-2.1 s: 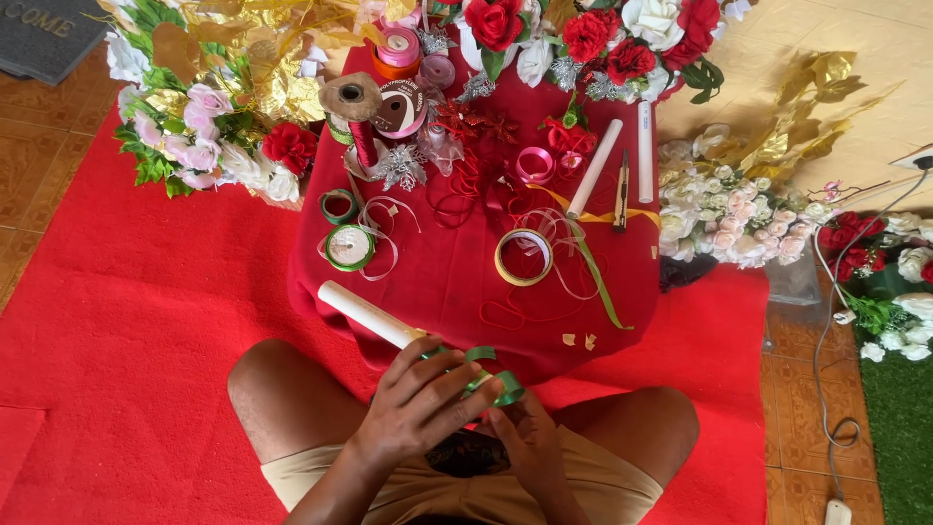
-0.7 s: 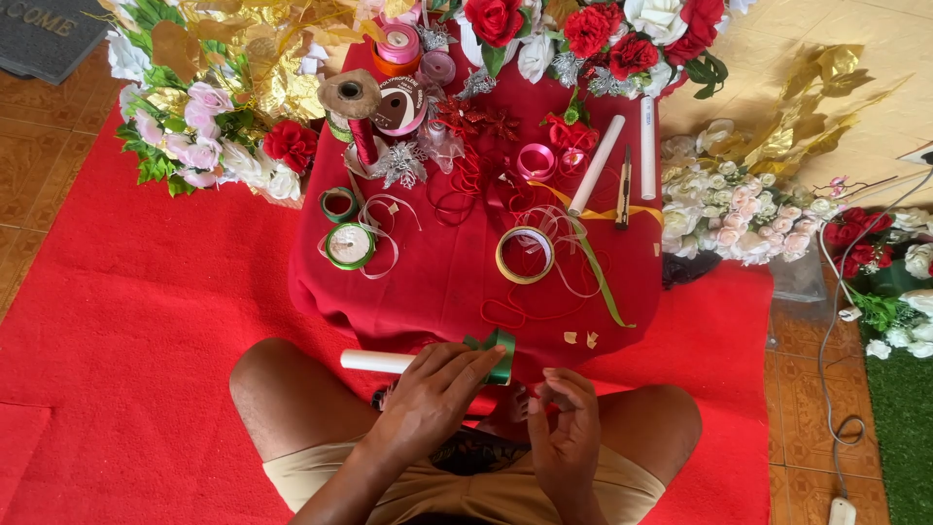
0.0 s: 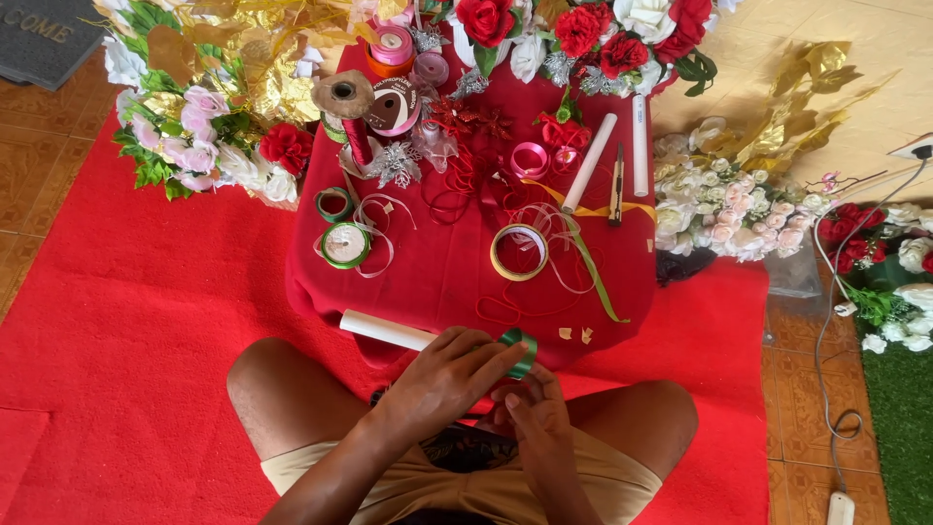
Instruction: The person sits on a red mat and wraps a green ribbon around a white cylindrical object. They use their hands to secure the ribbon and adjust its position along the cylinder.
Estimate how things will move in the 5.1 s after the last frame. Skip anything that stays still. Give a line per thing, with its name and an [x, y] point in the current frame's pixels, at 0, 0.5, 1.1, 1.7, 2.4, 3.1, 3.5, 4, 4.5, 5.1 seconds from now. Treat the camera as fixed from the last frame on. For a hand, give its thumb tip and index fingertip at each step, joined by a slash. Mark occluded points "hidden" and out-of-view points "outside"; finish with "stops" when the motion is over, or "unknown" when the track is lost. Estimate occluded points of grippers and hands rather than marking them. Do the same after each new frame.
white tube wrapped with green ribbon: [434, 344] [403, 308] [436, 283] [421, 291] [422, 359] [412, 399] [413, 405] [423, 405] stops
left hand: [492, 367]/[524, 346] [450, 331]/[473, 325] [476, 347]/[477, 340] [483, 342]/[498, 334] [481, 367]/[491, 363] [477, 394]/[456, 382] [473, 400]/[458, 387] [474, 406]/[467, 391] [471, 408]/[469, 391] [479, 414]/[474, 391]
right hand: [511, 394]/[522, 363] [512, 401]/[521, 391] [494, 377]/[531, 345] [482, 372]/[494, 341] [519, 398]/[538, 388] [572, 351]/[575, 343] [601, 339]/[598, 334] [594, 337]/[590, 332] [590, 345]/[587, 340] [589, 340]/[586, 338]

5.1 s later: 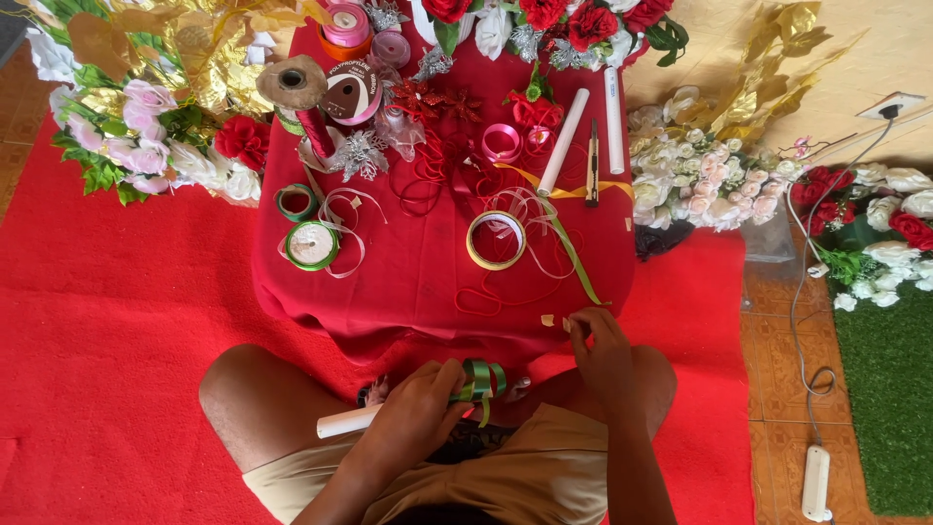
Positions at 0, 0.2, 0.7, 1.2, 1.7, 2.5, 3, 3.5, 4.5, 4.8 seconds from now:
white tube wrapped with green ribbon: [408, 407] [409, 406] [406, 407] [408, 409] [411, 410] [408, 410] [410, 409] [390, 387] [395, 390] [403, 387]
left hand: [464, 408]/[457, 386] [463, 406]/[458, 384] [461, 408]/[455, 384] [467, 411]/[457, 388] [465, 412]/[457, 392] [459, 414]/[454, 392] [467, 412]/[457, 391] [452, 367]/[451, 377] stops
right hand: [572, 324]/[569, 322] [574, 308]/[573, 304] [578, 313]/[569, 308] [580, 319]/[571, 313] [577, 317]/[566, 309] [575, 316]/[566, 308] [585, 323]/[567, 308] [536, 371]/[542, 365] [540, 383]/[551, 380] [519, 389]/[521, 376]

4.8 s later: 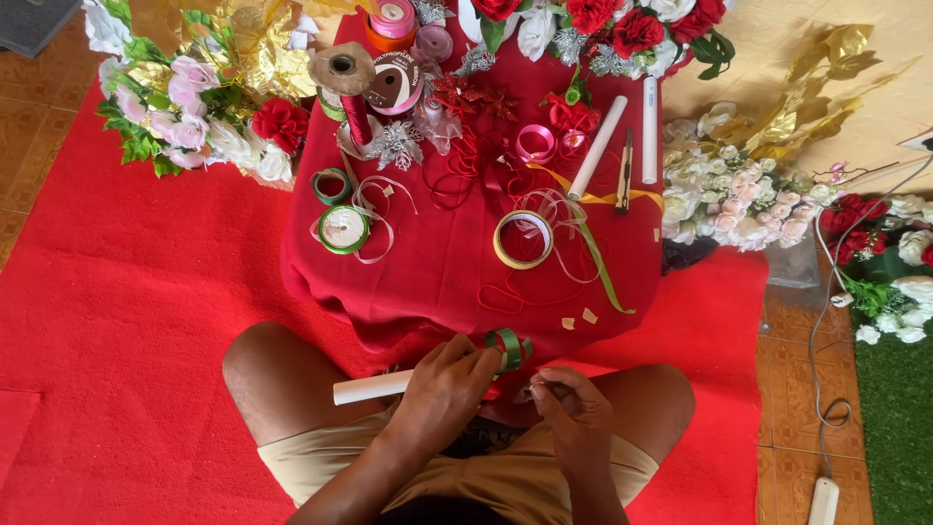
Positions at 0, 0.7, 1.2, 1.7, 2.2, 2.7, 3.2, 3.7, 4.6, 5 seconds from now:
white tube wrapped with green ribbon: [426, 376] [392, 391] [397, 389] [400, 387] [396, 390] [396, 380] [416, 388] stops
small beige tape piece: [656, 233] [656, 233] [656, 233] [656, 234] [663, 244] [542, 346] [512, 362] hidden hidden hidden
left hand: [476, 363]/[481, 377] [458, 376]/[451, 370] [463, 378]/[453, 374] [458, 380]/[461, 367] [457, 383]/[456, 370] [458, 361]/[459, 370] [471, 378]/[466, 393] [474, 382]/[470, 390] [464, 382]/[471, 386] [463, 382]/[469, 384]
right hand: [537, 390]/[540, 377] [607, 310]/[603, 288] [592, 321]/[598, 310] [654, 238]/[660, 232] [674, 240]/[676, 239] [555, 352]/[548, 347] [521, 370]/[514, 361] [517, 377]/[509, 370] [508, 380]/[497, 372] [506, 379]/[495, 376]

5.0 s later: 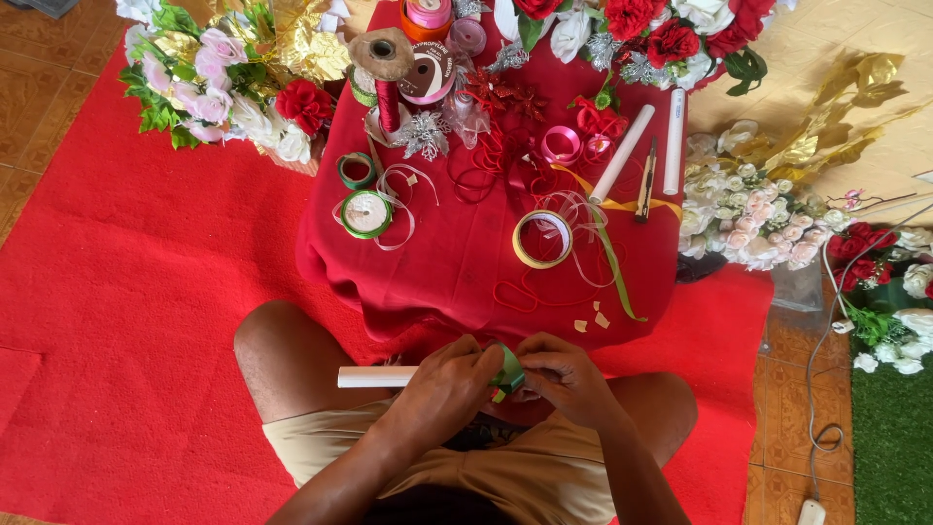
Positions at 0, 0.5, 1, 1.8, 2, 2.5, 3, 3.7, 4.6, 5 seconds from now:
white tube wrapped with green ribbon: [433, 376] [433, 377] [433, 379] [441, 384] [444, 386] [447, 386] [443, 388] [446, 391] [433, 386] [436, 381]
left hand: [477, 374]/[485, 376] [482, 383]/[485, 372] [488, 389]/[496, 371] [507, 405]/[514, 386] [511, 406]/[516, 385] [511, 413]/[519, 400] [505, 412]/[513, 397] [507, 420]/[520, 407] [499, 408]/[513, 386] [499, 403]/[514, 378]
right hand: [519, 374]/[508, 370] [518, 382]/[504, 378] [546, 387]/[504, 377] [557, 391]/[532, 388] [563, 370]/[552, 360] [538, 384]/[540, 364] [531, 396]/[521, 357] [536, 406]/[520, 379] [531, 384]/[535, 353] [523, 408]/[533, 388]

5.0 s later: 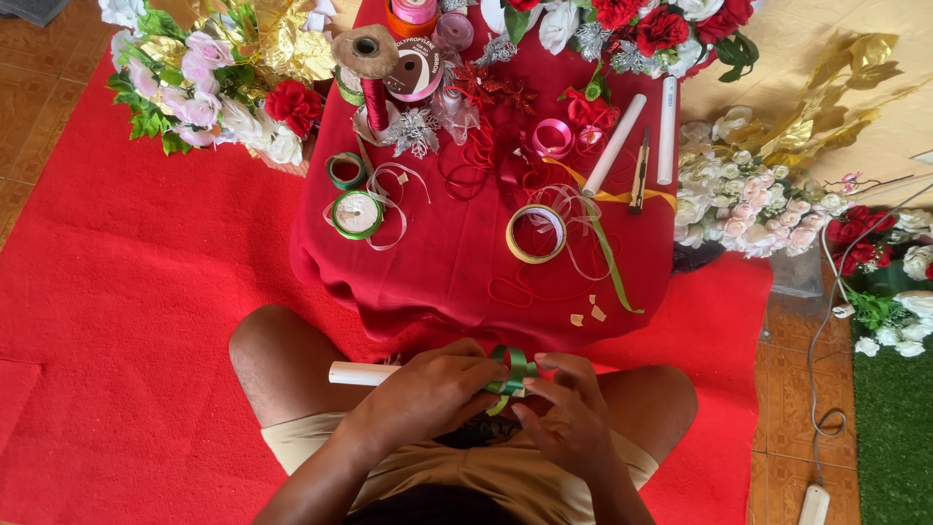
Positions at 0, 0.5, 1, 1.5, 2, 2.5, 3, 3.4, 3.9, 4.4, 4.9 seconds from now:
white tube wrapped with green ribbon: [430, 381] [434, 375] [433, 376] [429, 372] [436, 362] [446, 351] [511, 374] [575, 306] [649, 292] [618, 305] [621, 296]
left hand: [494, 400]/[508, 375] [500, 392]/[502, 369] [496, 390]/[496, 372] [484, 361]/[492, 381] [488, 354]/[502, 372] [522, 369]/[523, 373] [546, 450]/[529, 457] [543, 428]/[541, 425] [476, 402]/[487, 403] [495, 402]/[497, 383] [477, 350]/[480, 342]
right hand: [518, 405]/[527, 384] [515, 400]/[515, 384] [519, 385]/[517, 368] [517, 384]/[518, 358] [517, 383]/[523, 353] [546, 383]/[549, 347] [526, 374]/[496, 345] [572, 321]/[575, 286] [627, 302]/[654, 274] [616, 307]/[651, 273] [642, 281]/[658, 250]

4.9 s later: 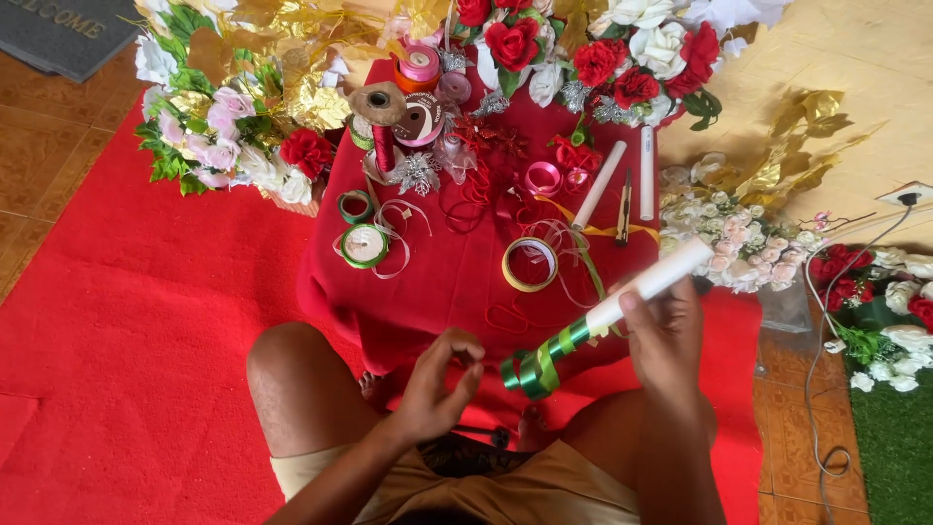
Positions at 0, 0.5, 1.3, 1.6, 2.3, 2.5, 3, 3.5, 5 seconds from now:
white tube wrapped with green ribbon: [609, 314] [570, 259] [598, 195] [608, 172] [595, 159] [583, 180] [563, 215] [559, 213] [532, 179]
left hand: [477, 365]/[480, 358] [533, 282]/[550, 260] [508, 276]/[531, 251] [507, 286]/[526, 256] [485, 201]/[490, 187] [533, 190]/[542, 171] [550, 217]/[551, 209] [552, 235]/[558, 216] [528, 196]/[542, 173]
right hand: [627, 298]/[641, 271] [579, 243]/[586, 208] [627, 186]/[633, 136] [646, 157]/[652, 113] [601, 150]/[628, 104] [590, 167]/[607, 134] [572, 195]/[581, 178] [589, 191]/[590, 180] [531, 221]/[527, 204]

